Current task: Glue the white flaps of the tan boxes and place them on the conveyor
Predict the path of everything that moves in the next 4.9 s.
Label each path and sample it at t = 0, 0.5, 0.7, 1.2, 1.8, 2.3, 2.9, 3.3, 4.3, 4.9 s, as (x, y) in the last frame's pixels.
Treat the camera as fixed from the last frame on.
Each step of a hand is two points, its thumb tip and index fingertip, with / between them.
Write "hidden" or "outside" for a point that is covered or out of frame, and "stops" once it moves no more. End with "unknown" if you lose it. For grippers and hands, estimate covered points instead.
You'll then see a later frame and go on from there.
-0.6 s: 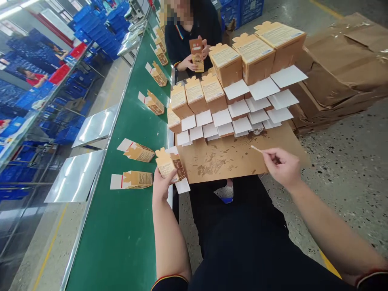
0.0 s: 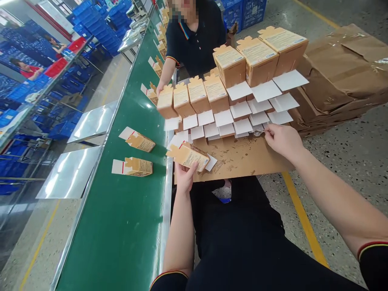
thin glue stick: (262, 132) (220, 165) (217, 169) (234, 168) (237, 165) (244, 165) (251, 163) (254, 155) (217, 174) (229, 172)
tan box with white flaps: (190, 157) (197, 156) (197, 155) (204, 156) (137, 178) (147, 115) stops
tan box with white flaps: hidden hidden hidden hidden hidden hidden (171, 144) (179, 149) (197, 160) (201, 165)
left hand: (197, 162)/(185, 150) (203, 162)/(190, 155) (205, 162)/(193, 155) (213, 165)/(197, 157) (153, 176)/(132, 178) (159, 140)/(163, 145) (171, 170)/(173, 172) unknown
right hand: (260, 131)/(264, 137) (224, 167)/(222, 172) (222, 171)/(221, 176) (239, 171)/(237, 175) (244, 168)/(241, 171) (249, 168)/(248, 171) (256, 166)/(255, 168) (260, 157)/(258, 159) (222, 176)/(221, 181) (235, 175)/(233, 179)

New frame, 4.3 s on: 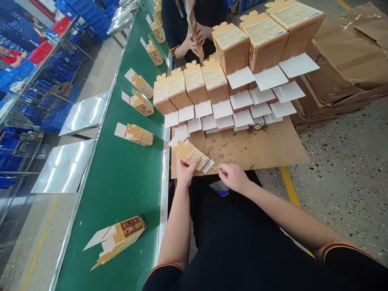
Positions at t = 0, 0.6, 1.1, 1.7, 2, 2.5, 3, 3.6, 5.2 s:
thin glue stick: (215, 168) (227, 167) (234, 165) (254, 157) (254, 154) (263, 153) (261, 124) (218, 167) (233, 164)
tan box with white flaps: (193, 154) (197, 160) (179, 159) (140, 104) stops
tan box with white flaps: hidden hidden hidden hidden hidden (174, 149) (185, 164) (190, 158) (119, 180)
left hand: (199, 159)/(188, 152) (210, 167)/(193, 158) (191, 163)/(174, 159) (153, 160)/(120, 165) unknown
right hand: (220, 171)/(219, 175) (233, 169)/(231, 174) (240, 168)/(238, 172) (258, 160)/(257, 163) (259, 158)/(258, 160) (267, 155)/(266, 157) (260, 124)/(266, 128) (223, 168)/(221, 173) (241, 167)/(238, 170)

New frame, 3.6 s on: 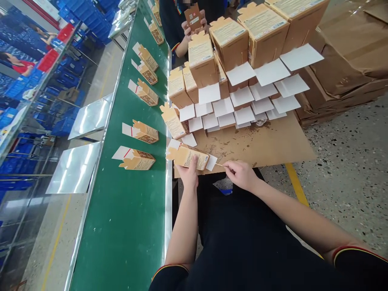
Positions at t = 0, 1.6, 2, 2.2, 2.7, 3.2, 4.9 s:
thin glue stick: (221, 165) (236, 161) (250, 155) (261, 150) (271, 133) (267, 120) (241, 157)
tan box with white flaps: (190, 158) (122, 181) (123, 174) stops
tan box with white flaps: (174, 122) (174, 122) (174, 122) (174, 122) (176, 139) (187, 150) (143, 169)
left hand: (194, 155)/(181, 149) (159, 165)/(137, 175) (143, 176)/(115, 188) (150, 153)/(141, 155) (182, 144)/(180, 138) (200, 154)/(190, 147) (167, 163)/(147, 163)
right hand: (226, 166)/(224, 172) (243, 165)/(241, 168) (256, 158)/(254, 161) (265, 154)/(264, 157) (272, 135)/(274, 140) (265, 121)/(268, 126) (245, 159)/(245, 163)

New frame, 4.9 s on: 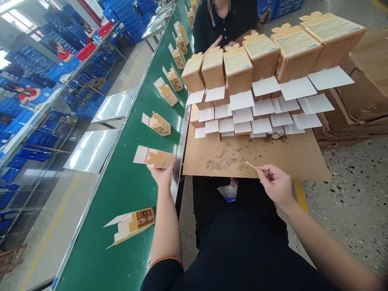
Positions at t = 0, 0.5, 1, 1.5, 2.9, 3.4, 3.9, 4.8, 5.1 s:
thin glue stick: (251, 166) (265, 161) (267, 163) (281, 162) (226, 164) (236, 172) (248, 164) (285, 144) (280, 135)
tan box with white flaps: (158, 159) (166, 97) stops
tan box with white flaps: hidden hidden hidden (192, 138) (202, 156) (203, 158) (150, 154) stops
tan box with white flaps: hidden hidden hidden hidden hidden hidden (195, 115) (200, 151) (200, 156)
left hand: (177, 159)/(158, 156) (148, 153)/(134, 154) unknown
right hand: (255, 169)/(254, 173) (267, 165)/(266, 169) (271, 168)/(269, 171) (285, 166)/(282, 169) (232, 168)/(229, 172) (242, 175)/(240, 180) (254, 168)/(252, 172) (288, 148)/(288, 153) (277, 134)/(282, 140)

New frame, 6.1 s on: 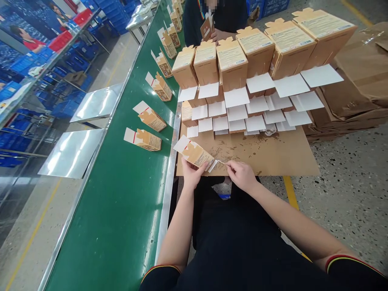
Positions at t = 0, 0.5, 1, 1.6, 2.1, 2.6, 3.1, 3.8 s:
thin glue stick: (222, 163) (233, 167) (243, 162) (259, 158) (275, 137) (273, 132) (217, 171) (233, 170)
tan box with white flaps: (196, 154) (201, 157) (137, 172) (153, 102) stops
tan box with white flaps: (187, 114) (187, 114) (187, 114) (191, 127) (196, 148) (191, 158) (193, 156) (203, 159)
left hand: (207, 161)/(191, 152) (211, 164)/(193, 156) (152, 172)/(123, 179) (202, 157)/(204, 157) (192, 152)/(182, 143) (194, 163)/(190, 155) (203, 157)/(193, 150) (215, 163)/(198, 159)
right hand: (228, 166)/(225, 169) (238, 170)/(237, 175) (248, 166)/(246, 170) (264, 163)/(261, 166) (280, 141)/(278, 144) (277, 134)/(274, 136) (222, 173)/(220, 178) (238, 173)/(237, 177)

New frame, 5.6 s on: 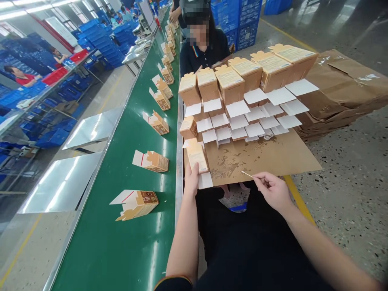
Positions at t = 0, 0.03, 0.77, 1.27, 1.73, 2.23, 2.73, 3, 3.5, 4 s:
thin glue stick: (247, 174) (246, 175) (227, 173) (231, 176) (254, 171) (264, 162) (274, 156) (274, 139) (273, 138) (227, 175)
tan box with white flaps: (197, 159) (198, 160) (200, 158) (206, 160) (193, 169) (147, 198) (152, 182) stops
tan box with white flaps: (188, 128) (188, 128) (188, 128) (188, 128) (188, 128) (188, 128) (190, 135) (195, 152) (195, 157) (195, 163)
right hand: (252, 177)/(251, 181) (251, 178)/(250, 183) (232, 176)/(229, 180) (238, 179)/(236, 184) (260, 175)/(258, 179) (267, 166)/(269, 168) (279, 160)/(278, 162) (278, 144)/(277, 145) (279, 144)/(278, 145) (233, 176)/(230, 181)

